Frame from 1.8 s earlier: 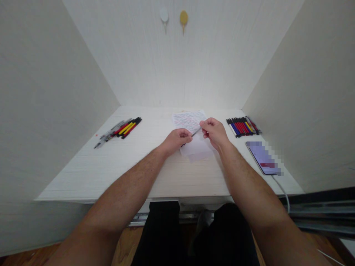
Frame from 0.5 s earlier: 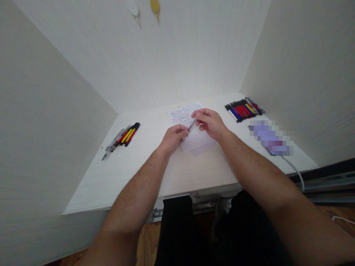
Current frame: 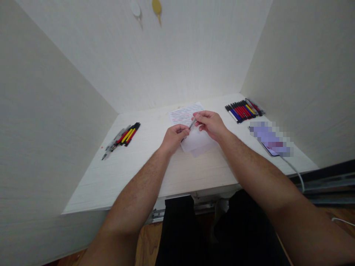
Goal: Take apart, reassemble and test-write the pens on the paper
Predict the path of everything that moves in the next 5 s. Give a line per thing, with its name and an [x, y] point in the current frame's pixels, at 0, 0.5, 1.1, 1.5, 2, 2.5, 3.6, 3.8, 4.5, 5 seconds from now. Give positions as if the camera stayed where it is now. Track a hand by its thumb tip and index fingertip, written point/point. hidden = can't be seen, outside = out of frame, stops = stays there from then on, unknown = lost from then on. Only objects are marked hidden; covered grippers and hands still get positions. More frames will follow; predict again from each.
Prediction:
grey translucent pen: [192, 124] [197, 120] [207, 117] [205, 119] [205, 119] [207, 117] [207, 120] [195, 127] [195, 126] [228, 102]
left hand: [190, 131]/[189, 132] [192, 135]/[192, 124] [190, 134]/[186, 122] [190, 140]/[184, 127] [191, 139]/[184, 128] [190, 139]/[184, 128] [190, 135]/[185, 127] [194, 135]/[192, 132] [196, 139]/[194, 136] [195, 142]/[195, 138]
right hand: [194, 116]/[195, 117] [199, 108]/[201, 112] [204, 112]/[203, 106] [197, 121]/[200, 128] [198, 122]/[202, 130] [201, 120]/[203, 128] [201, 118]/[198, 117] [196, 126]/[191, 123] [197, 125]/[189, 118] [232, 98]/[232, 92]

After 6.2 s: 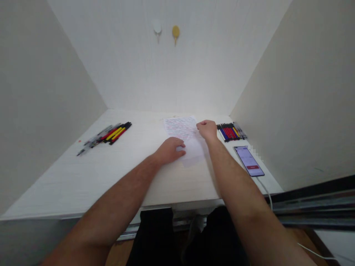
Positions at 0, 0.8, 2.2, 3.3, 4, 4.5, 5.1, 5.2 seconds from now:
black pen tip section: hidden hidden [189, 131] [188, 132] [189, 131] [205, 127] [194, 132] [198, 132]
thin pen ink refill: hidden hidden hidden hidden hidden [196, 130] [188, 139] [187, 141]
left hand: [186, 152]/[187, 148] [136, 137]/[131, 137] [179, 143]/[183, 139] [179, 141]/[183, 140] [178, 141]/[182, 141] [179, 144]/[183, 144] [184, 145]/[179, 150] [183, 146]/[178, 150]
right hand: [202, 125]/[201, 126] [194, 132]/[192, 133] [190, 124]/[194, 131] [188, 129]/[190, 130] [190, 127]/[194, 131] [207, 125]/[207, 126] [195, 129]/[196, 130] [199, 129]/[198, 131]

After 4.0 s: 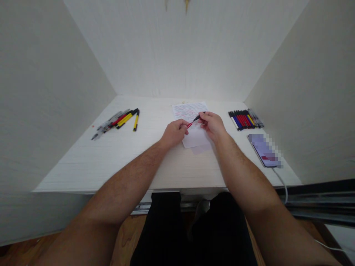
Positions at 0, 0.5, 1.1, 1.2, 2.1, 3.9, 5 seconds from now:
red pen barrel: [187, 126] [188, 129] [186, 129] [186, 130] [184, 128] [181, 137] [181, 137]
black pen tip section: [197, 117] [214, 113] [202, 119] [207, 118] [197, 131] [197, 132] [202, 128]
thin pen ink refill: hidden [205, 117] [196, 126] [195, 128] [190, 127] [183, 138] [183, 138]
scribbled paper sheet: [192, 123] [192, 123] [192, 123] [192, 123] [192, 123] hidden [199, 126]
left hand: [186, 127]/[189, 127] [187, 131]/[190, 130] [191, 132]/[186, 136] [191, 133]/[185, 137] [187, 131]/[184, 136] [174, 127]/[173, 125] [178, 128]/[175, 129]
right hand: [198, 113]/[203, 117] [217, 110]/[217, 112] [204, 115]/[204, 116] [207, 116]/[207, 117] [199, 127]/[198, 129] unknown

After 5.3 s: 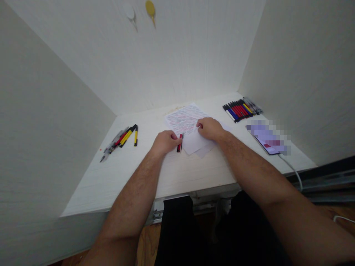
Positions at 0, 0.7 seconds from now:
red pen barrel: [179, 143] [177, 136]
black pen tip section: [200, 126] [206, 129]
right hand: [201, 128]/[197, 127] [184, 141]/[184, 143]

